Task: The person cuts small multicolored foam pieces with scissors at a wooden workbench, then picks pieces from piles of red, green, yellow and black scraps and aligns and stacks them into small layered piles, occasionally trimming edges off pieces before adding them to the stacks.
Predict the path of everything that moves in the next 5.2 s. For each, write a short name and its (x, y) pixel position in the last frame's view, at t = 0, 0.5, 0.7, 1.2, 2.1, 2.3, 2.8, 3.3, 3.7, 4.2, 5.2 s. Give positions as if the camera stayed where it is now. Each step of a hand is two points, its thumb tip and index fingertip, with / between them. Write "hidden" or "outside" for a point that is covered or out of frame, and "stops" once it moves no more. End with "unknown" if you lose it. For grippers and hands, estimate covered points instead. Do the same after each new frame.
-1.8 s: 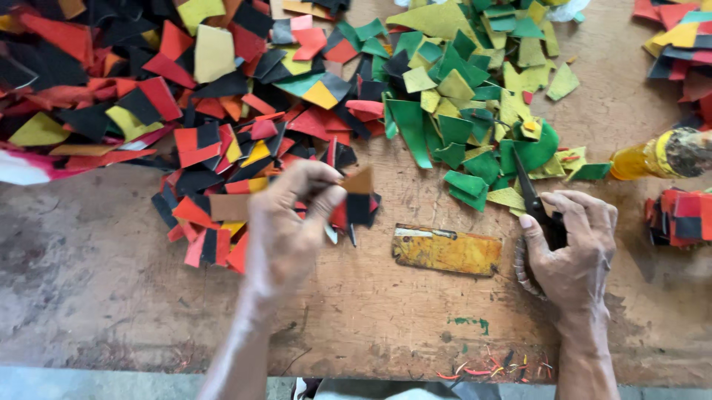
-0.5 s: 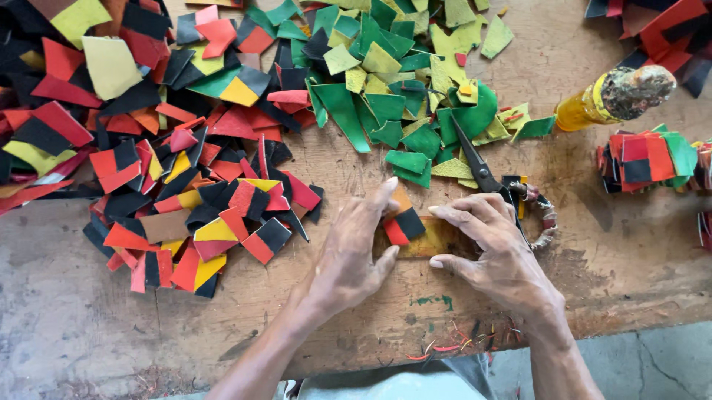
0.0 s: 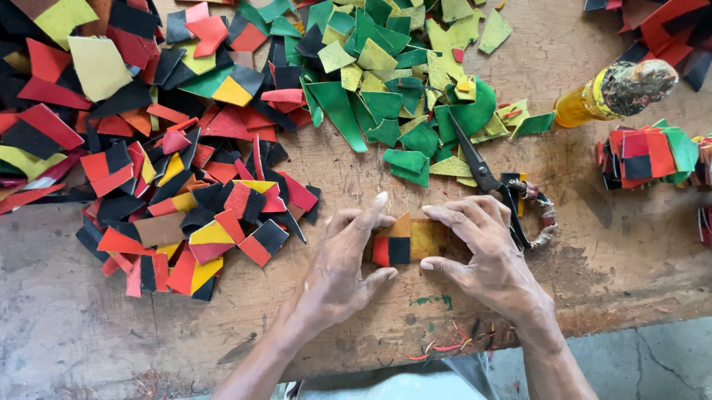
worn yellow rectangular plate: (418, 240) (397, 239) stops
left hand: (393, 277)/(381, 192) (384, 257)/(357, 186) (374, 247)/(354, 187) (366, 245)/(352, 188) (363, 242)/(355, 195) (360, 244)/(354, 196) (359, 240)/(353, 197) (353, 238)/(342, 191) (353, 236)/(342, 189) (354, 230)/(345, 190) (338, 205)/(325, 167)
right hand: (424, 268)/(427, 208) (426, 188)/(431, 160) (413, 171)/(418, 147) (436, 157)/(441, 140) (430, 122)/(448, 85) (461, 117)/(472, 81) (451, 152)/(456, 117) (411, 178)/(405, 159) (395, 160)/(393, 128) (352, 148)/(330, 111) (430, 81)/(431, 73)

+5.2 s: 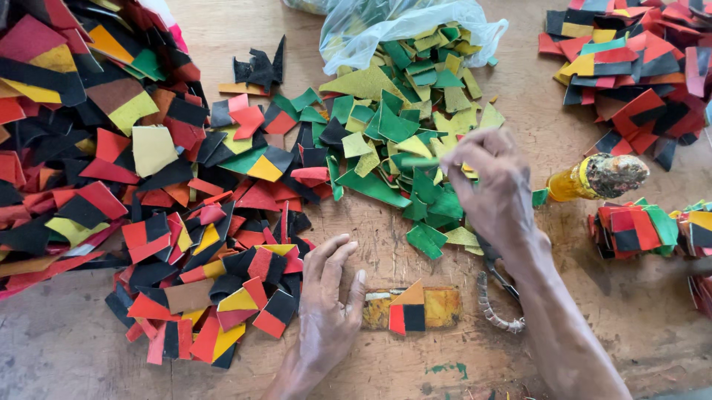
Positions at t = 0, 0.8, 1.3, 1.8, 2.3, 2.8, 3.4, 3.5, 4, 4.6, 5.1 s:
notched green foam piece: hidden (427, 182) (429, 208) (398, 277) (399, 287) (399, 286) (401, 287) stops
left hand: (362, 276)/(352, 243) (354, 276)/(347, 245) (381, 308)/(381, 283) (401, 357)/(404, 323) (437, 374)/(413, 314) (440, 359)/(415, 309) (432, 352)/(414, 306) (421, 348)/(410, 306) (391, 355)/(406, 306) (413, 341)/(414, 305) (421, 347)/(414, 319)
right hand: (443, 170)/(444, 165) (431, 199)/(433, 176) (453, 213)/(447, 206) (419, 273)/(410, 266) (417, 281)/(405, 271) (419, 279)/(406, 269) (427, 269)/(412, 259) (428, 265)/(414, 257) (423, 286)/(413, 269) (430, 278)/(413, 268) (420, 289)/(411, 279)

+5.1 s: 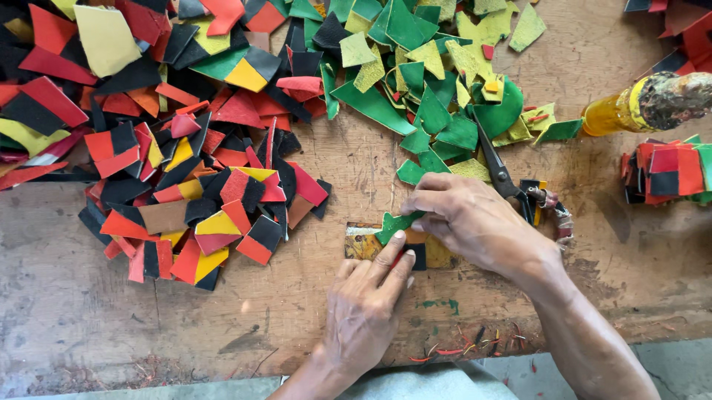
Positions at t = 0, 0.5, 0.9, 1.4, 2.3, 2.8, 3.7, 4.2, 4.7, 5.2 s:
red, black and tan foam patch: (411, 249) (408, 251) (463, 262) (627, 285) (638, 286) (630, 285) (618, 284) stops
notched green foam piece: (396, 226) (399, 231) (471, 238) (656, 281) (643, 277) stops
black foam patch with red strip: hidden hidden hidden hidden hidden hidden hidden (242, 251) (360, 260) (373, 253)
left hand: (411, 283)/(407, 254) (411, 273)/(387, 247) (467, 276)/(470, 259) (648, 304)/(678, 272) (668, 308)/(698, 268) (659, 317)/(674, 287) (351, 230)/(376, 210) (233, 243)/(228, 240) (349, 285)/(338, 204) (375, 281)/(375, 205)
right hand: (417, 223)/(408, 211) (428, 231)/(425, 221) (523, 254)/(526, 246) (709, 299)/outside (662, 341)/outside (677, 278)/(697, 266) (489, 277)/(504, 250) (426, 262)/(429, 229) (428, 280)/(436, 230) (422, 279)/(425, 230)

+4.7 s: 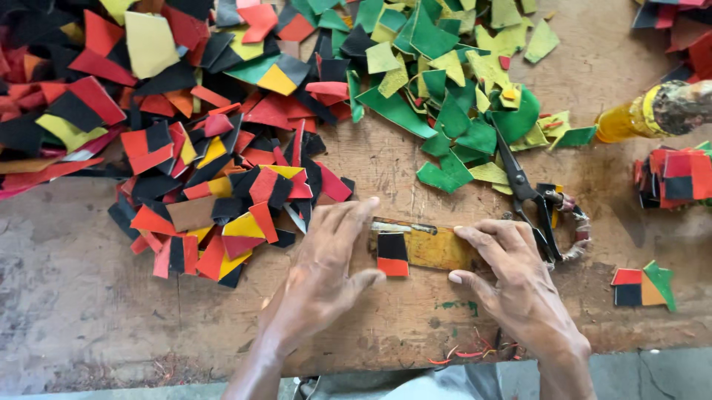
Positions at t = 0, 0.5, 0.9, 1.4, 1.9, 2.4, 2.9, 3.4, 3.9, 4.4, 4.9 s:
black scissors with wrapped handles: (521, 186) (521, 186) (521, 186) (521, 186) (521, 186) (521, 186) (532, 202) (594, 259) (471, 265) (449, 255) (444, 253)
worn yellow rectangular plate: (423, 246) (433, 248) (444, 247) (427, 243) stops
black foam patch with red strip: (392, 253) (402, 247) (427, 246) (426, 242) (425, 241) (428, 243) (429, 245) (433, 253) (429, 183) (436, 176) (434, 179)
left hand: (379, 279)/(372, 197) (402, 277)/(408, 199) (419, 278)/(425, 195) (392, 241)/(396, 191) (400, 262)/(416, 237) (418, 264)/(422, 232) (422, 266)/(429, 232) (429, 255)/(423, 234) (441, 209)/(444, 178) (441, 199)/(438, 159) (443, 202)/(439, 157)
right hand: (454, 277)/(462, 227) (448, 275)/(451, 227) (449, 274)/(453, 225) (438, 262)/(441, 229) (437, 262)/(440, 228) (513, 241)/(520, 221) (544, 247)/(562, 219) (551, 302)/(563, 289) (457, 319)/(451, 291) (434, 304)/(440, 289) (429, 292)/(438, 295)

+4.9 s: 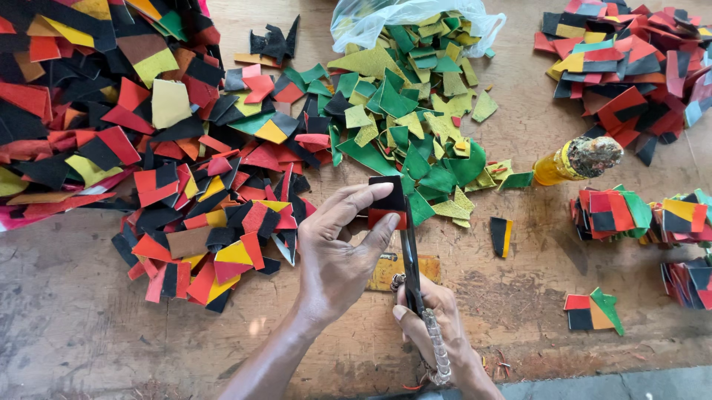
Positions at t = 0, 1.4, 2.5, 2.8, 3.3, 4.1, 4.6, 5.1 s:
black scissors with wrapped handles: (412, 278) (417, 275) (419, 275) (435, 269) (471, 251) stops
worn yellow rectangular plate: (397, 272) (397, 272) (397, 272) (397, 272) (397, 272) (399, 252) stops
black foam patch with red strip: (387, 202) (399, 211) (403, 222) (406, 226) (392, 255) stops
left hand: (395, 220)/(390, 186) (404, 231)/(401, 196) (409, 241)/(406, 205) (403, 241)/(405, 213) (390, 283)/(385, 211) (378, 268)/(380, 241) stops
right hand: (397, 309)/(405, 313) (399, 294)/(404, 303) (403, 288)/(407, 304) (417, 280)/(424, 295) (475, 285)/(498, 260) (406, 278)/(400, 242) (409, 276)/(402, 241) (398, 271)/(400, 232)

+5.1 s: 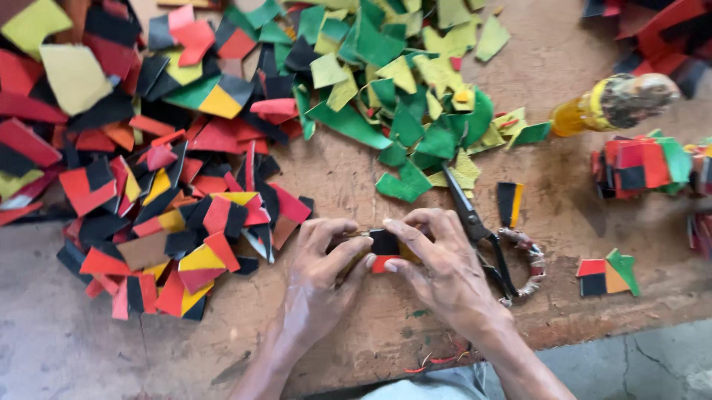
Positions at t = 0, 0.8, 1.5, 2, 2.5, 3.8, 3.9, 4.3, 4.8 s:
worn yellow rectangular plate: (392, 247) (392, 258) (357, 261) (363, 257) (363, 257) (392, 256) (391, 255) (385, 254) (385, 254)
red, yellow and black foam patch: (247, 207) (247, 207) (243, 207) (345, 218) (338, 232) (286, 215) stops
angular red and black foam patch: (225, 217) (225, 217) (251, 219) (350, 240) (345, 271) (374, 264) (376, 261) stops
left hand: (368, 261)/(367, 238) (369, 282)/(374, 262) (221, 235)/(212, 222) (327, 258)/(325, 216) (324, 241)/(327, 244) (373, 292)/(359, 221) (373, 288)/(360, 219) (373, 288)/(359, 228) (366, 285)/(361, 232)
right hand: (391, 267)/(391, 224) (431, 261)/(426, 228) (361, 266)/(362, 230) (373, 249)/(374, 236) (361, 274)/(362, 267) (415, 281)/(418, 230) (415, 279)/(418, 229) (479, 282)/(508, 248) (480, 279)/(509, 246)

